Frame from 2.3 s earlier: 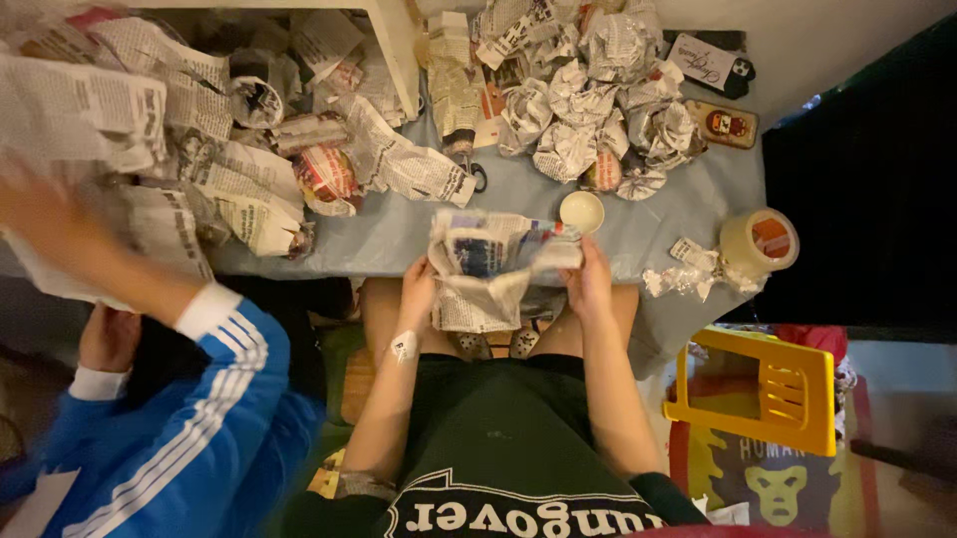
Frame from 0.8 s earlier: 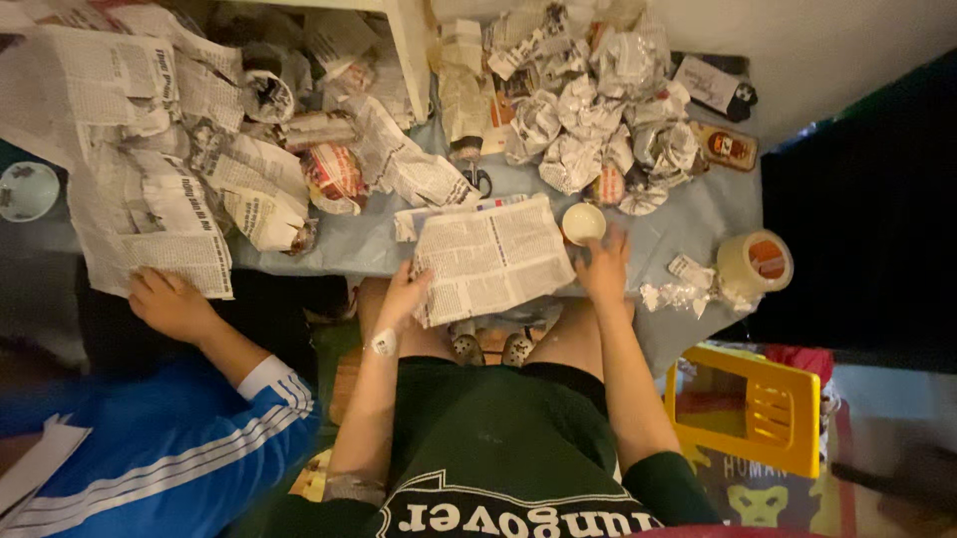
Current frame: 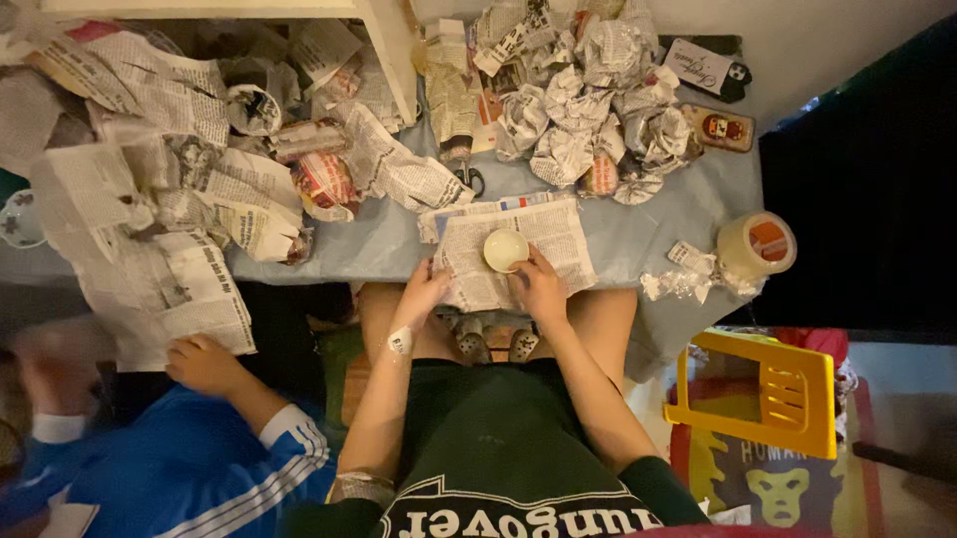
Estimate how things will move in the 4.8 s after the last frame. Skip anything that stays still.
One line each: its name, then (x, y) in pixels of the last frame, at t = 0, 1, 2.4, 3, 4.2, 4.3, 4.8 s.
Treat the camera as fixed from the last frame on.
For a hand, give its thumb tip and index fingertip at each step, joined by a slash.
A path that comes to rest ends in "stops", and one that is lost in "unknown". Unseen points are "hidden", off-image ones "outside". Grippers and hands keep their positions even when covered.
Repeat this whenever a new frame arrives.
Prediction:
newspaper sheet with blue print: (511, 251) (509, 233) (502, 229) (503, 224) (494, 227) (496, 226) (525, 239)
left hand: (455, 263)/(450, 251) (505, 274)/(509, 263) (503, 282)/(497, 248) (502, 273)/(504, 262) (503, 263)/(509, 237) (505, 263)/(511, 245) (505, 261)/(515, 260)
right hand: (509, 276)/(512, 264) (534, 264)/(531, 247) (500, 257)/(506, 255) (515, 245)/(520, 235) (507, 247)/(509, 243) (506, 247)/(516, 238) (520, 234)/(528, 242)

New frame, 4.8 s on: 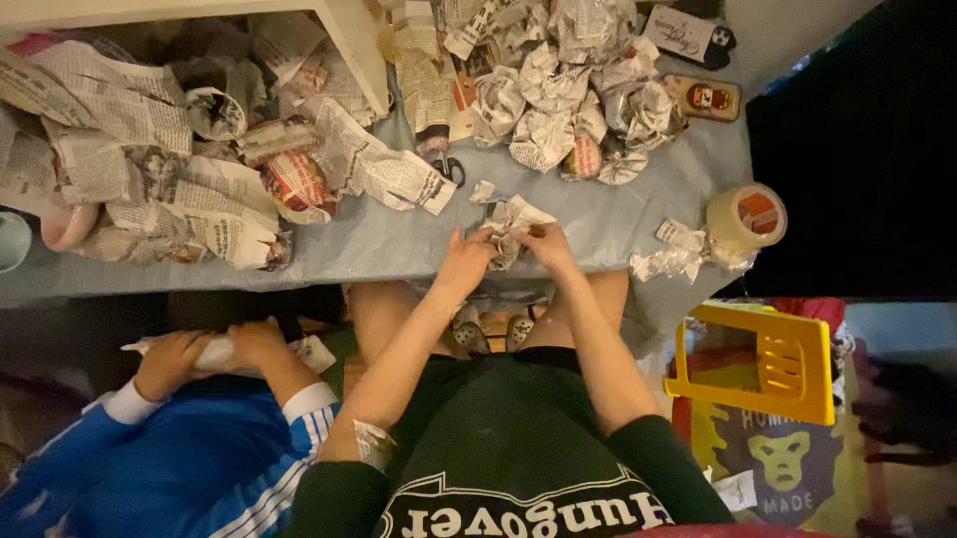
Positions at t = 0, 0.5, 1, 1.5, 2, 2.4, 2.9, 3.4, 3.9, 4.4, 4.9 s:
newspaper sheet with blue print: (508, 229) (496, 233) (493, 239) (496, 239) (496, 241) (490, 236) stops
left hand: (489, 253)/(500, 251) (489, 253)/(498, 251) (497, 268)/(507, 243) (489, 265)/(506, 254) (494, 272)/(500, 235) (496, 262)/(494, 228) (235, 82)/(241, 81) outside/(162, 14) outside/(204, 2) (501, 229)/(493, 225) (492, 231)/(483, 231)
right hand: (502, 225)/(511, 232) (506, 257)/(492, 241) (548, 210)/(549, 211) (505, 230)/(493, 214) (500, 256)/(491, 240) (486, 222)/(495, 212) (486, 218)/(498, 206) (490, 217)/(500, 210) (491, 215)/(498, 205) (495, 214)/(504, 207) (502, 215)/(503, 212)

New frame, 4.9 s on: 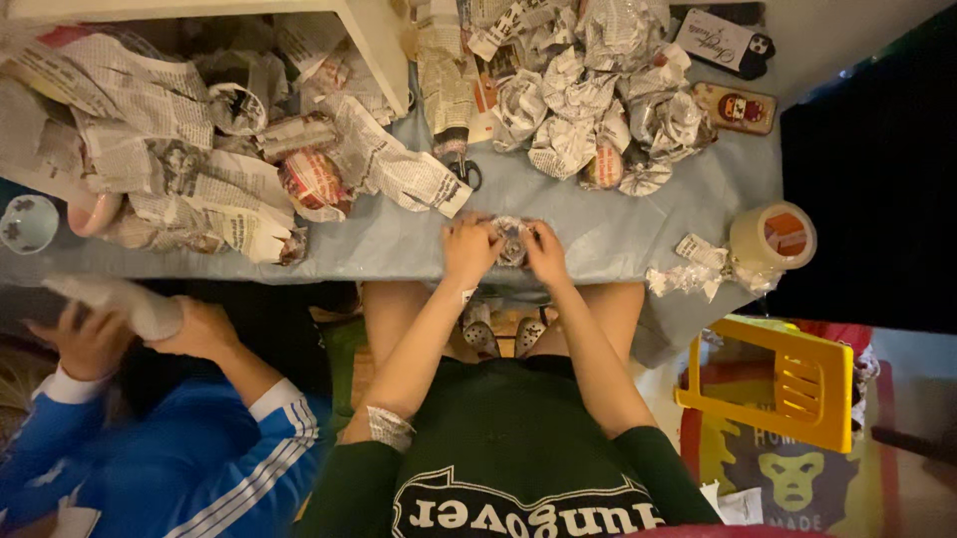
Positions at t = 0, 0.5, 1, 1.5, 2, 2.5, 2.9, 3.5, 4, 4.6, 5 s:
newspaper sheet with blue print: (508, 241) (507, 241) (510, 239) (519, 251) (623, 137) (633, 20) stops
white cup with blue stripes: hidden hidden hidden hidden hidden outside outside outside outside (445, 228) (525, 230)
left hand: (505, 239)/(496, 238) (506, 240)/(492, 223) (518, 227)/(499, 211) (508, 245)/(504, 219) (485, 244)/(474, 211) (481, 238)/(471, 205) (481, 237)/(471, 203) (225, 23)/(222, 26) outside (431, 235)/(428, 228) (521, 252)/(529, 243)
right hand: (517, 224)/(517, 220) (502, 231)/(517, 210) (511, 219)/(515, 210) (512, 256)/(513, 245) (634, 129)/(633, 135) (638, 12)/(656, 18) (574, 123)/(590, 96) (455, 214)/(489, 158) (463, 218)/(495, 167) (461, 215)/(476, 170) (517, 234)/(517, 211)

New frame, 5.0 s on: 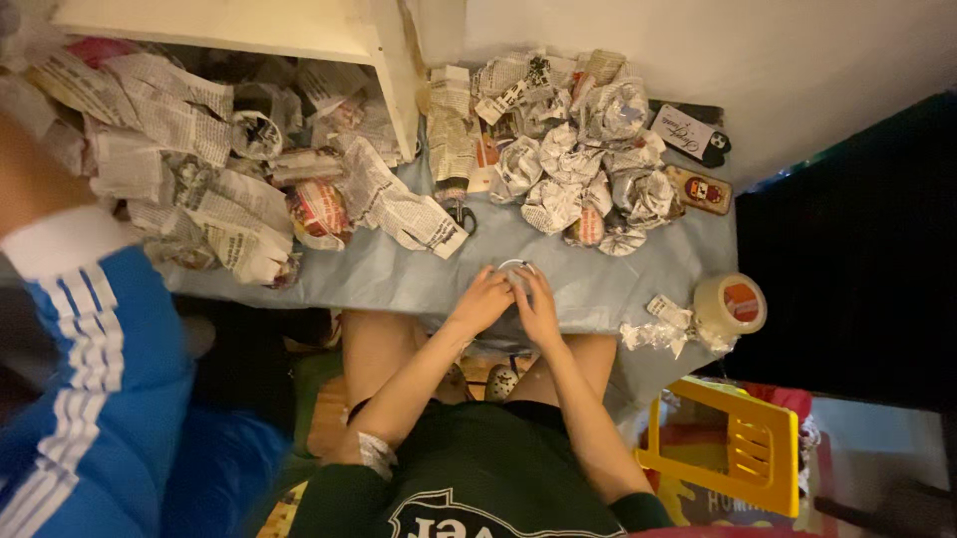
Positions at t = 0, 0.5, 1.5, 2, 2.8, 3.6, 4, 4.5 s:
white cup with blue stripes: (514, 276) (517, 280) (517, 280) (517, 280) (568, 302) (515, 282) (506, 308) (486, 313)
newspaper sheet with bold black headline: (513, 87) (513, 87) (514, 55) (454, 221) (516, 275) (497, 280) (480, 259) (480, 258)
left hand: (511, 296)/(519, 289) (440, 246)/(417, 201) (534, 77)/(519, 63) (440, 231)/(449, 228) (494, 345)/(522, 297) (474, 334)/(474, 326) (486, 336)/(487, 327) (474, 342)/(478, 297)
right hand: (510, 279)/(512, 258) (549, 279)/(551, 264) (554, 282)/(557, 266) (555, 272)/(555, 259) (546, 310)/(594, 285) (499, 297)/(527, 263) (495, 327)/(511, 287) (476, 332)/(484, 285)

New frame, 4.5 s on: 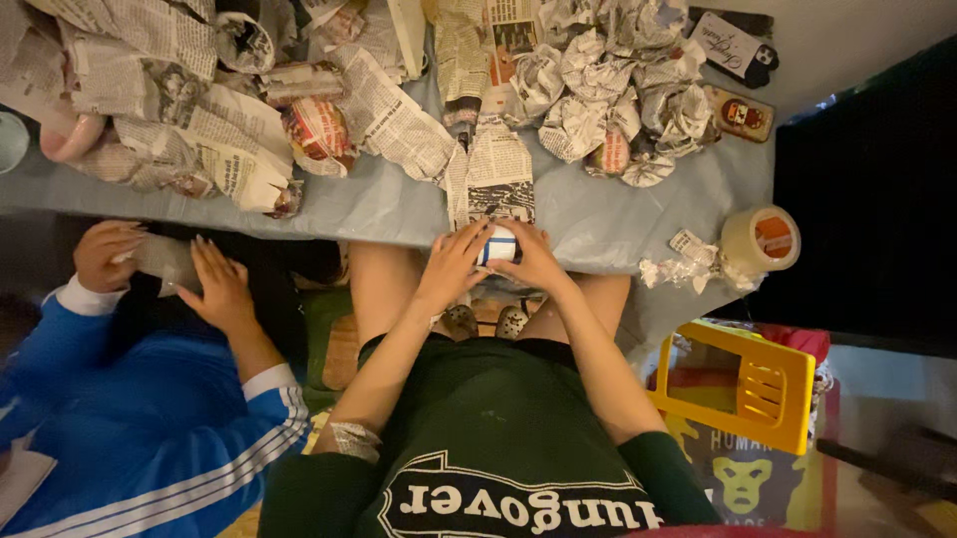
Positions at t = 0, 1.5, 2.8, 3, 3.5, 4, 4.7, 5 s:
newspaper sheet with bold black headline: (492, 187) (496, 190) (487, 216) (481, 214) (478, 206) (481, 209) (452, 214) (406, 177)
left hand: (486, 275)/(489, 227) (486, 257)/(495, 211) (501, 251)/(489, 222) (496, 237)/(474, 191) (481, 234)/(474, 195) (484, 239)/(474, 182) (450, 186)/(471, 203) (396, 185)/(412, 175)
right hand: (487, 264)/(496, 214) (523, 214)/(525, 194) (491, 246)/(485, 203) (485, 241)/(486, 197) (482, 239)/(476, 152) (488, 238)/(483, 188) (483, 204)/(445, 179) outside

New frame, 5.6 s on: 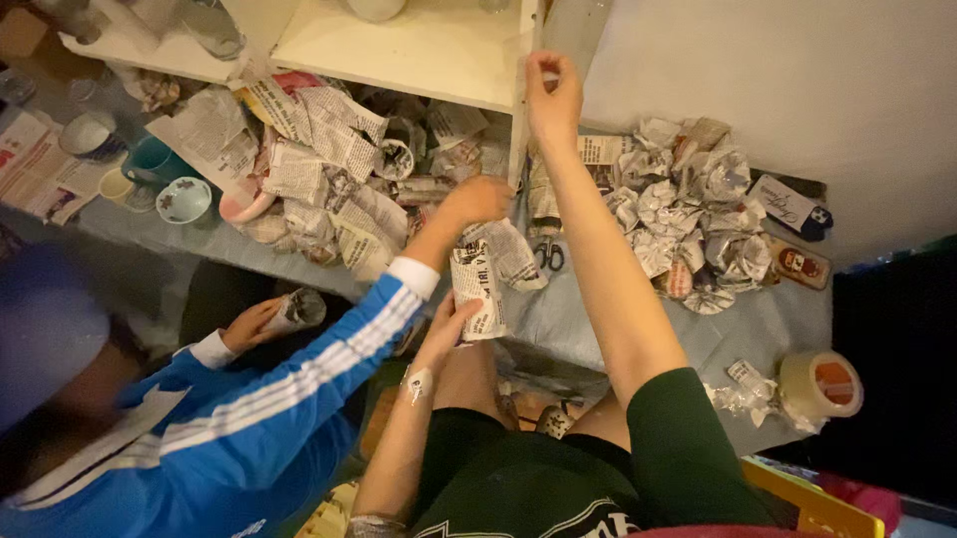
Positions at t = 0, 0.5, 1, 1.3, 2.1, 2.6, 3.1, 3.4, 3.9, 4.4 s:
newspaper sheet with bold black headline: (476, 290) (480, 289) (480, 289) (520, 304) (585, 343) (579, 339) (570, 342) (570, 342) (573, 343) (564, 335)
strip of clear tape: (535, 63) (532, 44) (553, 233) (563, 321) (587, 356) hidden hidden hidden hidden hidden
left hand: (476, 303)/(472, 287) (482, 302)/(480, 285) (480, 303)/(477, 287) (517, 314)/(516, 300) (558, 344)/(572, 322) (559, 331)/(578, 337) (547, 319)/(579, 332) (548, 325)/(579, 337) (560, 341)/(582, 347) (560, 345)/(575, 335)
right hand: (526, 52)/(531, 48) (530, 52)/(537, 46) (557, 202)/(562, 191) (571, 320)/(575, 316) (589, 361)/(601, 352) (582, 356)/(600, 326) (621, 374)/(621, 342) (591, 383)/(592, 346) (587, 375)/(596, 363) (603, 377)/(612, 370)

